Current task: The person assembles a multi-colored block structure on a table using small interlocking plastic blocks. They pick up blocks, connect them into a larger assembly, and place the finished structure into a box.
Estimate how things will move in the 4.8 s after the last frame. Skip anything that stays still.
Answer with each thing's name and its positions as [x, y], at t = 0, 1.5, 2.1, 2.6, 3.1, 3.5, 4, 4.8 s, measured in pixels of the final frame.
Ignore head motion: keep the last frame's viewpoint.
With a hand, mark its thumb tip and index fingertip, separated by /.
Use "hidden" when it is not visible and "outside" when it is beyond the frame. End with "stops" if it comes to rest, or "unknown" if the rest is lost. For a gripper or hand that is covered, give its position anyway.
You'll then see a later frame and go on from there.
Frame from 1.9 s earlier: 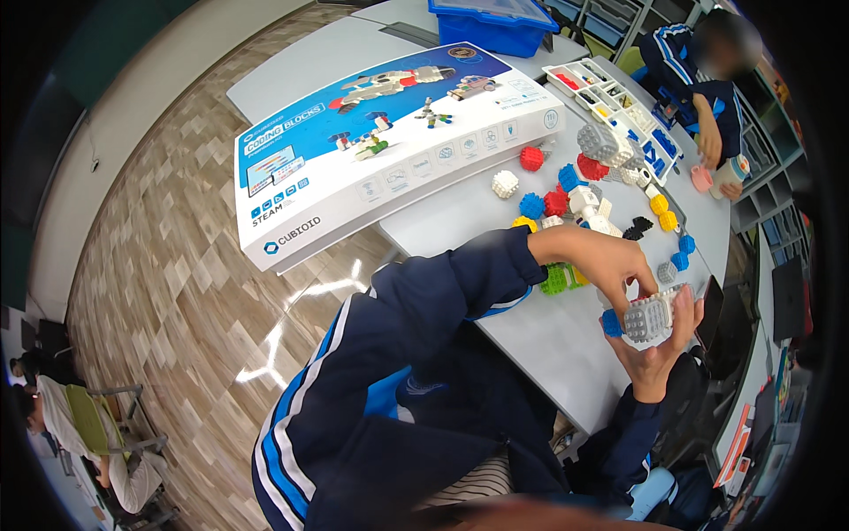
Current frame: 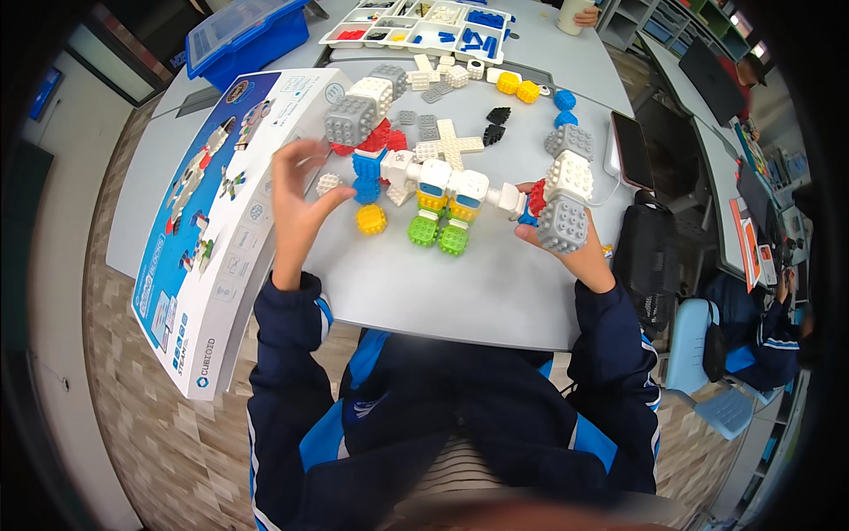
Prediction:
multi-colored block robot: [451, 190] [483, 179] [494, 172] [480, 186] [463, 193] [465, 198] [495, 177] [475, 180]
left hand: [355, 189]/[314, 135] [365, 137]/[359, 116] [398, 144]/[397, 125] [414, 152]/[411, 114] [417, 101]/[409, 73] [431, 101]/[428, 82] [313, 154]/[291, 150] [235, 349]/[200, 319]
right hand: [516, 232]/[521, 195] [563, 195]/[569, 181] [567, 195]/[573, 189] [566, 200]/[570, 189] [554, 203]/[552, 191] [556, 209]/[551, 196] [570, 199]/[579, 190] [576, 219]/[575, 208]

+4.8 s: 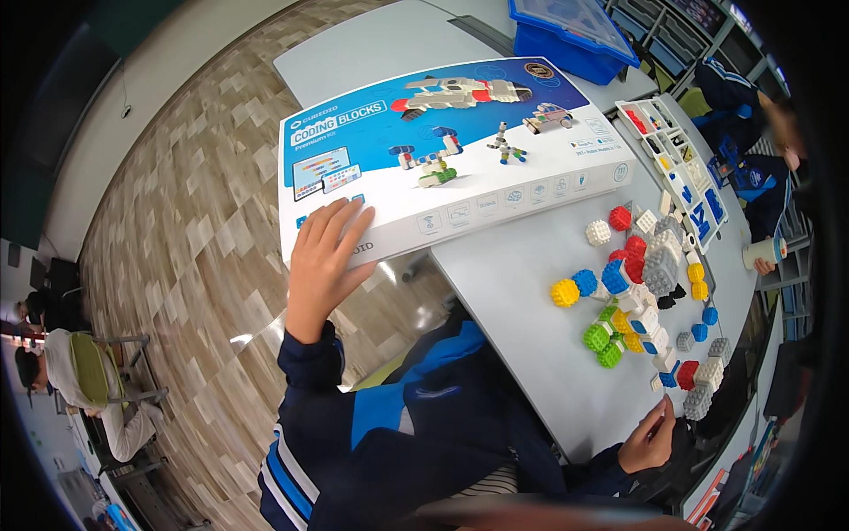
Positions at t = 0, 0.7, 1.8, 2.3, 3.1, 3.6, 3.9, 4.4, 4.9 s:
Cubroid coding blocks box lid: [448, 143] [443, 96] [429, 40] [431, 47] [448, 63] [442, 58] stops
left hand: [366, 261]/[370, 211] [315, 161]/[320, 106] [306, 102]/[297, 57] [311, 107]/[302, 63] [318, 123]/[309, 74] [307, 120]/[307, 70] [306, 122]/[307, 71] [306, 118]/[308, 65] [305, 126]/[304, 71]
right hand: [663, 402]/[667, 396] [620, 379]/[625, 373] [575, 372]/[582, 364] [492, 315]/[498, 293] [553, 133]/[575, 133] [537, 137]/[544, 131] [529, 138]/[539, 132] [524, 91]/[537, 90] [527, 98]/[531, 92]

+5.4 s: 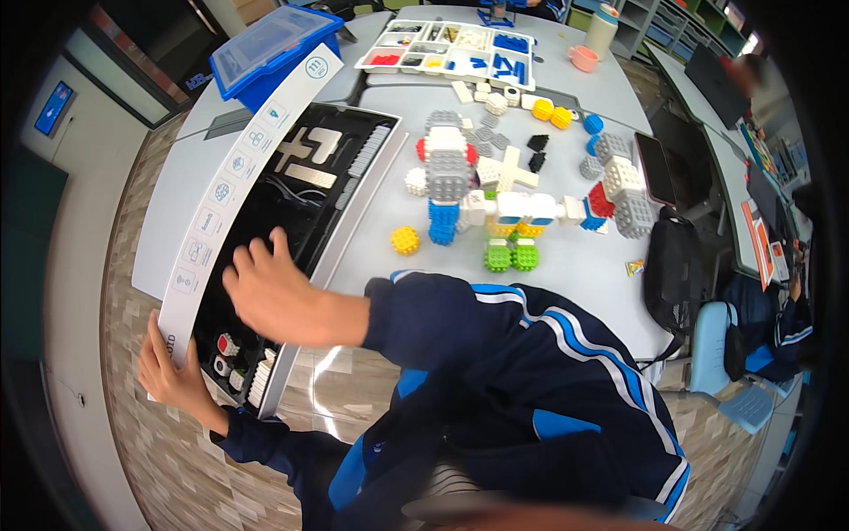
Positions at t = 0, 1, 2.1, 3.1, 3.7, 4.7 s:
Cubroid coding blocks box lid: [228, 179] [273, 212] [273, 212] [273, 212] [260, 227] [181, 197]
short white flat block plate: [528, 101] [528, 101] [527, 103] [533, 103] [530, 130] [533, 119]
yellow studded cube: [405, 240] [424, 234] hidden hidden [402, 191] [402, 191]
left hand: [187, 339]/[152, 316] [429, 265]/[414, 227] [469, 195]/[479, 149] [469, 195]/[481, 152] [314, 215]/[278, 195] [208, 139]/[205, 114]
right hand: [246, 303]/[246, 280] [631, 443]/[625, 419] [530, 99]/[535, 97] [535, 110]/[535, 99] [537, 129]/[533, 118] [533, 123]/[532, 113]

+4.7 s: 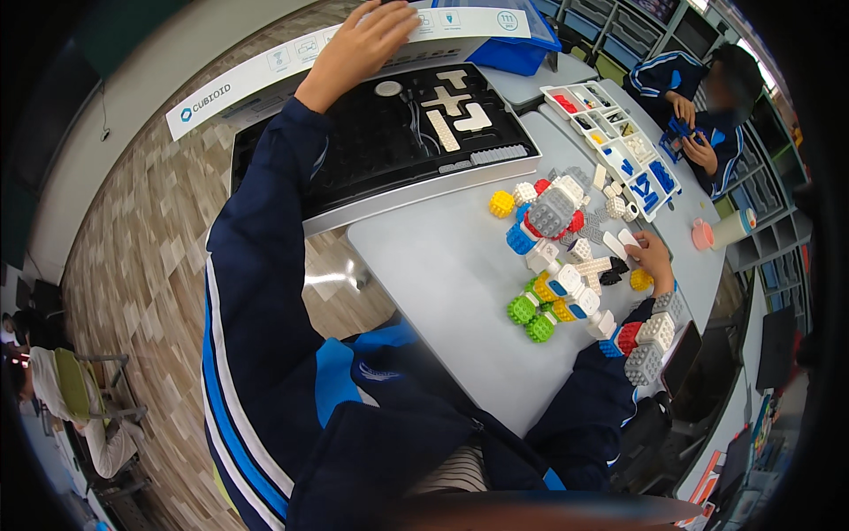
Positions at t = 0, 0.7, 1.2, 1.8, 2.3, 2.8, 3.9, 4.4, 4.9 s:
Cubroid coding blocks box lid: [345, 56] [398, 73] [401, 71] [376, 78] [383, 75] [351, 87] [353, 86] [347, 46] [372, 98]
short white flat block plate: [630, 244] [627, 240] [627, 238] [628, 246] [639, 255] [643, 260] [644, 263] [651, 256] [632, 254]
left hand: [402, 37]/[417, 19] [423, 141]/[450, 136] [423, 136]/[444, 132] [427, 140]/[444, 133] [432, 140]/[442, 133] [449, 130]/[456, 128] [438, 134]/[447, 128] [365, 78]/[376, 62] [413, 180]/[435, 153]
right hand: [627, 247]/[633, 239] [622, 244]/[630, 237] [620, 241]/[627, 232] [622, 251]/[628, 241] [639, 253]/[641, 242] [647, 261]/[648, 250] [649, 262]/[650, 250] [656, 255]/[657, 255] [634, 256]/[635, 245]

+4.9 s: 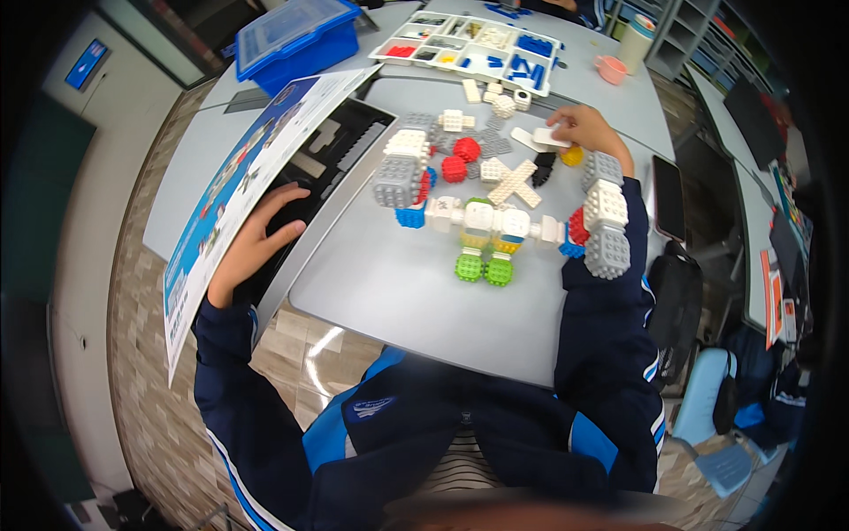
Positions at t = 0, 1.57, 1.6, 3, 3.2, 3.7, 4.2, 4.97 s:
Cubroid coding blocks box lid: [239, 179] [266, 200] stops
short white flat block plate: [550, 137] [544, 153] stops
white cross-shaped block plate: [513, 183] [513, 183] [513, 183] [513, 183] [513, 183] hidden hidden [540, 209]
left hand: [302, 228]/[304, 192] [521, 135]/[522, 109] [522, 140]/[525, 115] [448, 150]/[449, 132] [453, 159]/[451, 139] [445, 165]/[450, 131] [461, 167]/[468, 145] [449, 177]/[456, 159]
right hand: [556, 136]/[551, 126] [607, 156]/[601, 152] [613, 157]/[605, 152] [580, 162]/[580, 151] [571, 178]/[576, 165] [543, 195]/[574, 164] [536, 204]/[541, 184] [544, 232]/[547, 204]

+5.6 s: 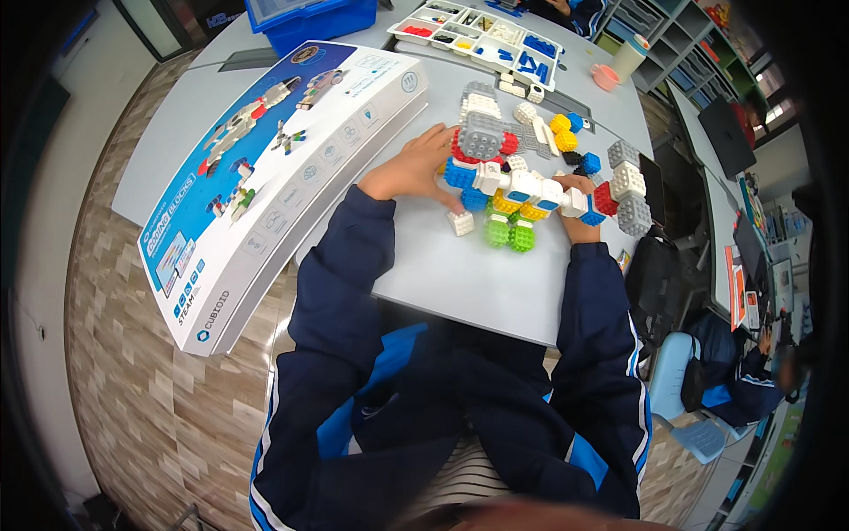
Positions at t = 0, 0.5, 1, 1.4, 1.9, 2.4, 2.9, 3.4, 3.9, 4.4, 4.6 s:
Cubroid coding blocks box lid: [272, 166] [272, 166] [272, 166] [272, 166] [272, 166] [272, 166] [272, 166] [272, 166] [269, 167] [247, 151] [218, 123]
smartphone with white power bank: [653, 190] [653, 190] [653, 190] [653, 190] [653, 190] [643, 176] [672, 162] [640, 173] [646, 165] hidden hidden
short white flat block plate: [549, 138] [549, 138] [545, 135] [560, 151] [582, 179] [582, 179] [582, 179] [582, 179] hidden hidden hidden
left hand: [456, 211]/[468, 145] [459, 188]/[475, 147] [440, 171]/[461, 144] [439, 166]/[461, 140] [441, 170]/[461, 142] [453, 167]/[467, 141] [448, 166]/[465, 141] [431, 167]/[443, 136] [262, 279]/[222, 230] [164, 295]/[141, 285] [117, 260]/[101, 257]
right hand: [555, 194]/[556, 181] [550, 191]/[551, 176] [538, 147]/[544, 147] [578, 161]/[568, 164] [600, 180]/[601, 182] [622, 188]/[654, 184] [681, 157]/[665, 159] [625, 182]/[648, 175] [642, 182]/[664, 171] [675, 227]/[685, 222] [682, 246]/[692, 243]

